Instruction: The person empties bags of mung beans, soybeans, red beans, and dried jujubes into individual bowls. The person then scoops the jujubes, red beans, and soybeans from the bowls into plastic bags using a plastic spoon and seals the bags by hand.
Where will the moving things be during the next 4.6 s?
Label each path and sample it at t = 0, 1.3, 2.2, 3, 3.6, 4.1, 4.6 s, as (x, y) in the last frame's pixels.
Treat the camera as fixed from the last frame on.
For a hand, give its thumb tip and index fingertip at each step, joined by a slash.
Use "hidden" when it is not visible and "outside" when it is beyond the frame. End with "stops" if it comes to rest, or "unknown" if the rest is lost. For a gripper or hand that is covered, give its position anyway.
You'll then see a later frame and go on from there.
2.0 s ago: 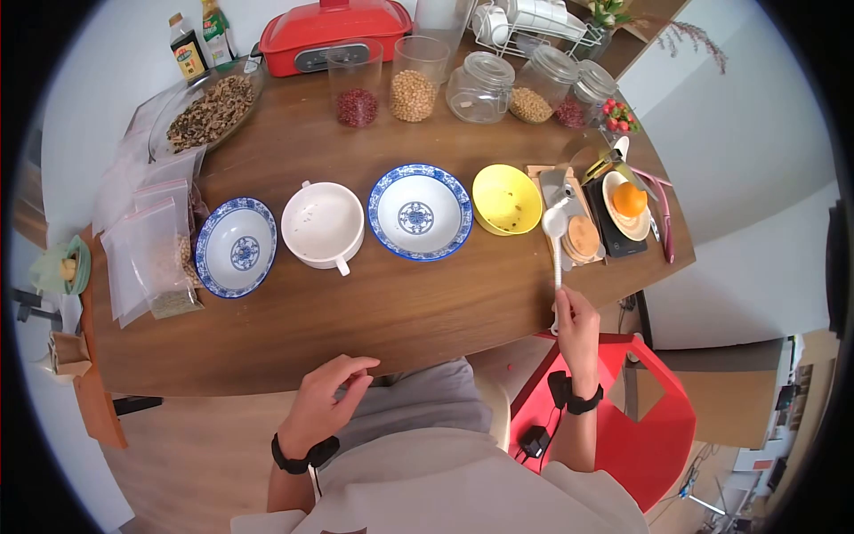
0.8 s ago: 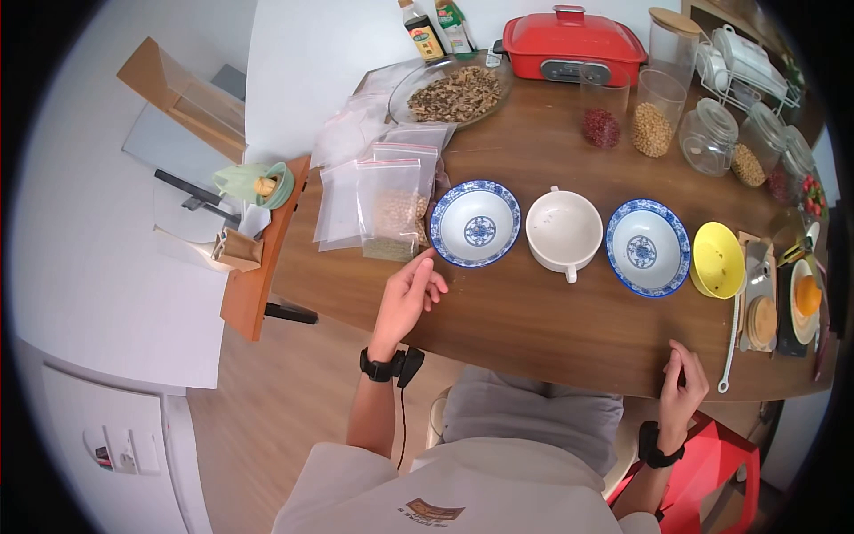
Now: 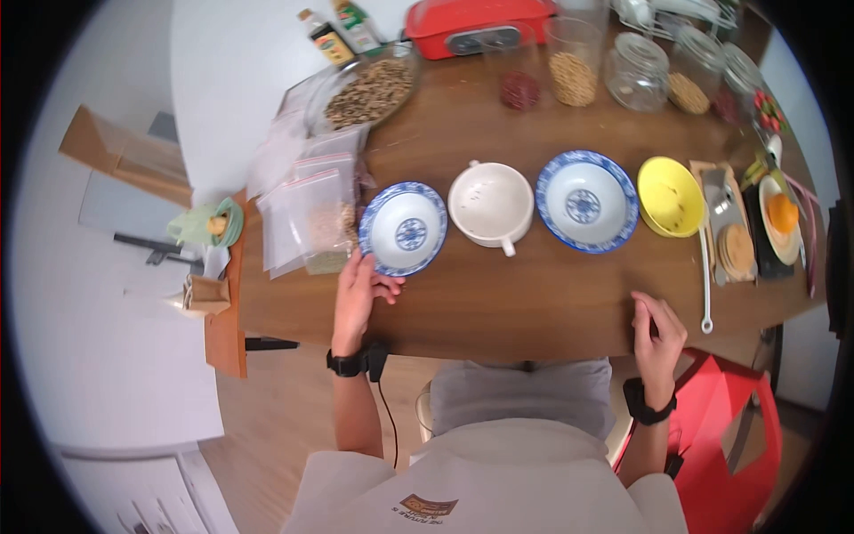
blue and white patterned bowl: (403, 230) (538, 313) (538, 323) stops
clear zip bag for mung beans: (320, 224) (320, 224) (320, 235) (422, 290) (456, 309) (474, 318) (459, 314)
left hand: (370, 253)/(381, 252) (479, 322)/(488, 296) (302, 207)/(303, 194) (404, 300)/(406, 300) (436, 302)/(451, 313) (460, 309)/(456, 321) (391, 306)/(382, 325)
right hand: (642, 302)/(639, 294) (639, 303)/(636, 294) (646, 302)/(639, 297) (502, 346)/(490, 326) (459, 325)/(461, 320) (484, 334)/(499, 344) (534, 340)/(563, 344)

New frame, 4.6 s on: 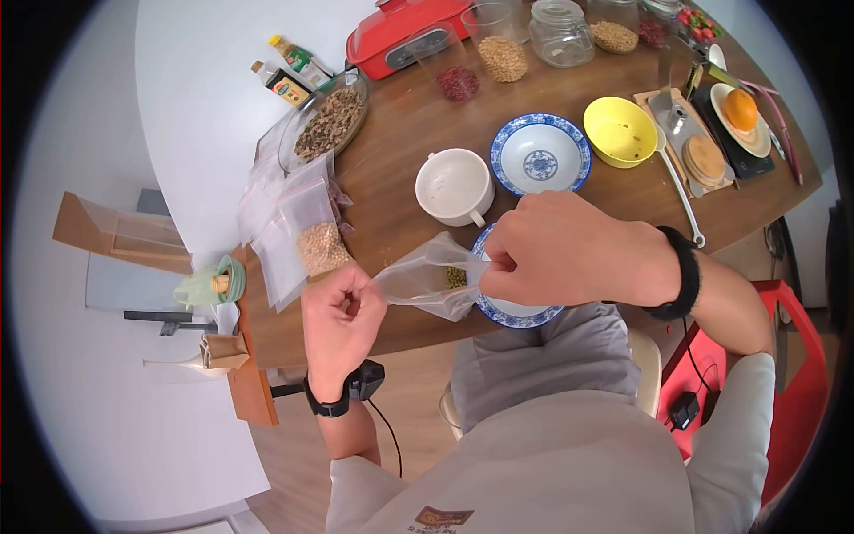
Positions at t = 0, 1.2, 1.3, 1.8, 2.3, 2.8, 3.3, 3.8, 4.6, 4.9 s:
clear zip bag for mung beans: (434, 278) (370, 280) (390, 264) (421, 265) (407, 288) (437, 276) (440, 276) (445, 272) (460, 264) (471, 260)
left hand: (372, 285)/(366, 303) (422, 336)/(416, 297) (408, 303)/(407, 301) (407, 320)/(398, 300) (449, 314)/(441, 288) (436, 322)/(426, 293) (413, 320)/(395, 283) (409, 318)/(396, 277) (402, 306)/(390, 271) (393, 301)/(385, 264)
right hand: (502, 276)/(536, 277) (362, 233)/(391, 229) (366, 219)/(396, 214) (390, 221)/(434, 244) (391, 247)/(429, 260) (469, 226)/(482, 247) (499, 229)/(510, 249) (515, 235)/(519, 251) (543, 239)/(548, 256) (560, 250)/(559, 261)

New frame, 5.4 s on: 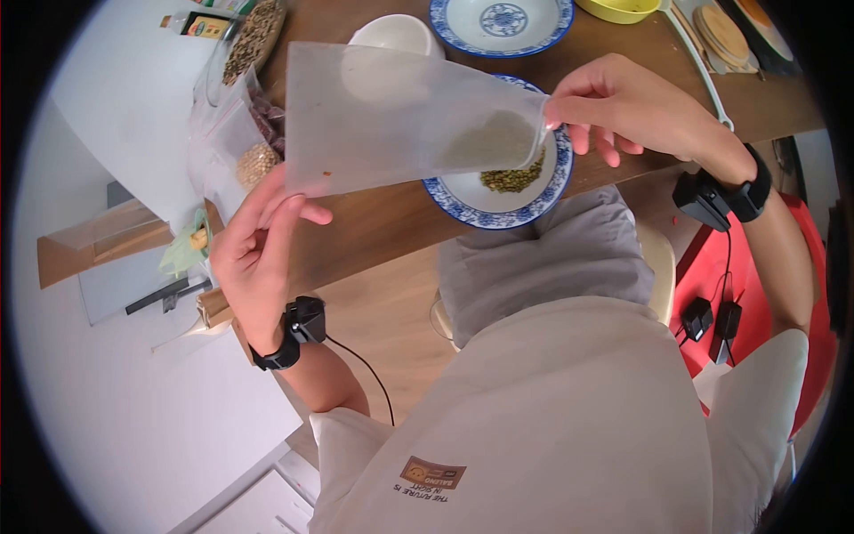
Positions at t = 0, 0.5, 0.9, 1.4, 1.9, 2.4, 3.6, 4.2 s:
clear zip bag for mung beans: (403, 117) (379, 113) (372, 115) (369, 93) (359, 108) (333, 106) (344, 106) (310, 78)
left hand: (292, 201)/(288, 161) (262, 215)/(250, 179) (257, 214)/(244, 185) (284, 184)/(281, 150) (424, 187)/(427, 167) (412, 173)/(412, 166) (427, 179)/(425, 169) (412, 176)/(410, 166)
right hand: (555, 117)/(556, 135) (545, 116)/(545, 134) (538, 120)/(536, 138) (534, 92)/(532, 115) (510, 89)/(502, 114) (494, 94)/(477, 78) (490, 115)/(472, 109) (467, 78)/(454, 79)

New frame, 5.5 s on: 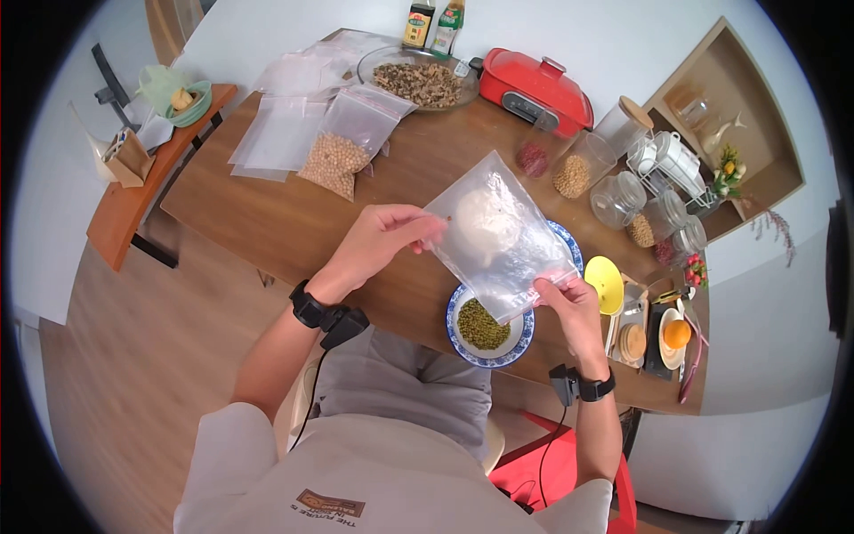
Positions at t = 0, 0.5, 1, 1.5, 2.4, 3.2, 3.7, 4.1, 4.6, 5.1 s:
blue and white patterned bowl: (490, 324) (490, 324) (490, 324) (490, 324) (490, 324) (479, 320) (397, 265) (397, 215) (411, 195) (410, 197)
white two-handled bowl: (487, 222) (487, 222) (487, 222) (487, 222) (487, 222) (487, 222) (487, 222) (487, 224) (487, 256) (490, 276)
clear zip bag for mung beans: (499, 236) (513, 229) (449, 281) (245, 150) (262, 154) stops
left hand: (433, 222)/(443, 228) (426, 225)/(444, 221) (371, 263)/(398, 255) (201, 179)/(214, 170) (251, 155)/(230, 127) (439, 304)/(448, 292) (361, 255)/(370, 248) (364, 210)/(372, 211) (381, 190)/(388, 195) (379, 189)/(385, 193)
right hand: (538, 285)/(534, 277) (543, 292)/(541, 281) (507, 316)/(501, 302) (580, 320)/(572, 308) (569, 338)/(560, 334) (525, 333)/(512, 327) (490, 283)/(496, 273) (492, 259)/(492, 264) (491, 297)/(493, 301) (493, 318)/(497, 321)

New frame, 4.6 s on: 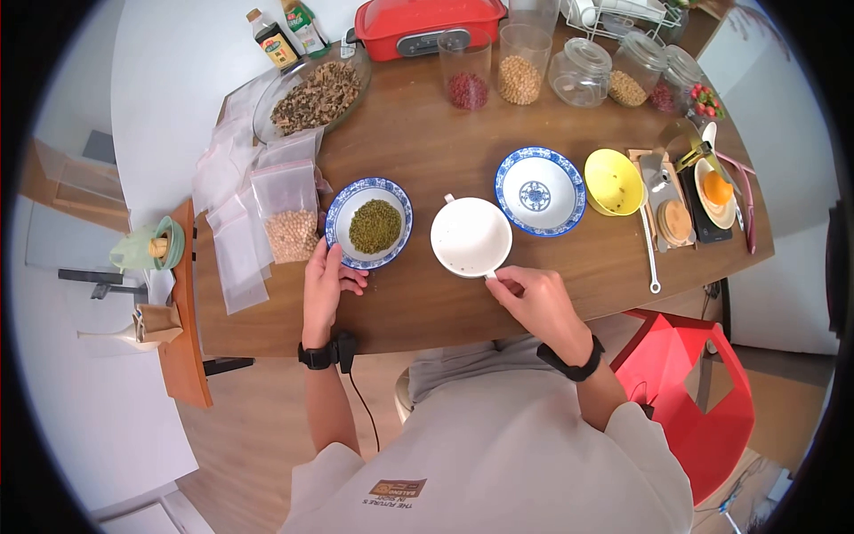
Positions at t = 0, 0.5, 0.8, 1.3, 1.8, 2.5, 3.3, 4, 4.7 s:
white two-handled bowl: (471, 236) (485, 253) (485, 252) (484, 253) (484, 253) (506, 268) (521, 274) stops
clear zip bag of soybeans: (288, 214) (288, 214) (288, 214) (288, 214) (292, 223) (326, 305) (334, 326) (341, 331) (370, 321)
left hand: (339, 243)/(350, 237) (337, 243)/(347, 236) (338, 244)/(348, 238) (270, 209)/(269, 196) (264, 204)/(261, 200) (278, 304)/(282, 306) (309, 338)/(315, 342) (321, 343)/(325, 346) (364, 331)/(363, 331)
right hand: (492, 282)/(498, 281) (506, 298)/(513, 297) (509, 297)/(516, 294) (543, 281)/(537, 282) (516, 310)/(522, 298) (546, 297)/(549, 290) (432, 308)/(410, 299) (396, 266)/(374, 269) (418, 331)/(409, 321)

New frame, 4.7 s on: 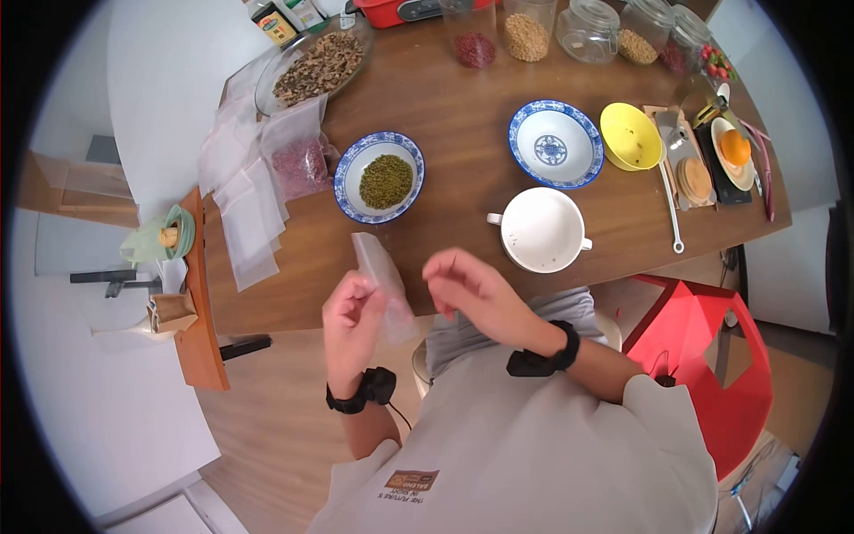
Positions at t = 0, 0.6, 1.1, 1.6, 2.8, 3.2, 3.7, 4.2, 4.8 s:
clear zip bag of soybeans: (383, 284) (428, 274) (440, 278) (432, 294) (433, 261) (446, 258) (457, 247) (456, 238) (467, 242)
left hand: (376, 292)/(375, 292) (432, 285)/(444, 290) (456, 301)/(450, 308) (380, 296)/(377, 312) (404, 321)/(401, 285) (422, 303)/(421, 294) (388, 270)/(399, 274) (486, 293)/(474, 246) (473, 290)/(460, 262)
right hand: (434, 288)/(424, 279) (452, 311)/(455, 307) (467, 303)/(476, 313) (499, 316)/(513, 322) (440, 309)/(446, 301) (460, 269)/(473, 264) (488, 233)/(494, 229) (505, 209)/(534, 226) (528, 180)/(520, 195)

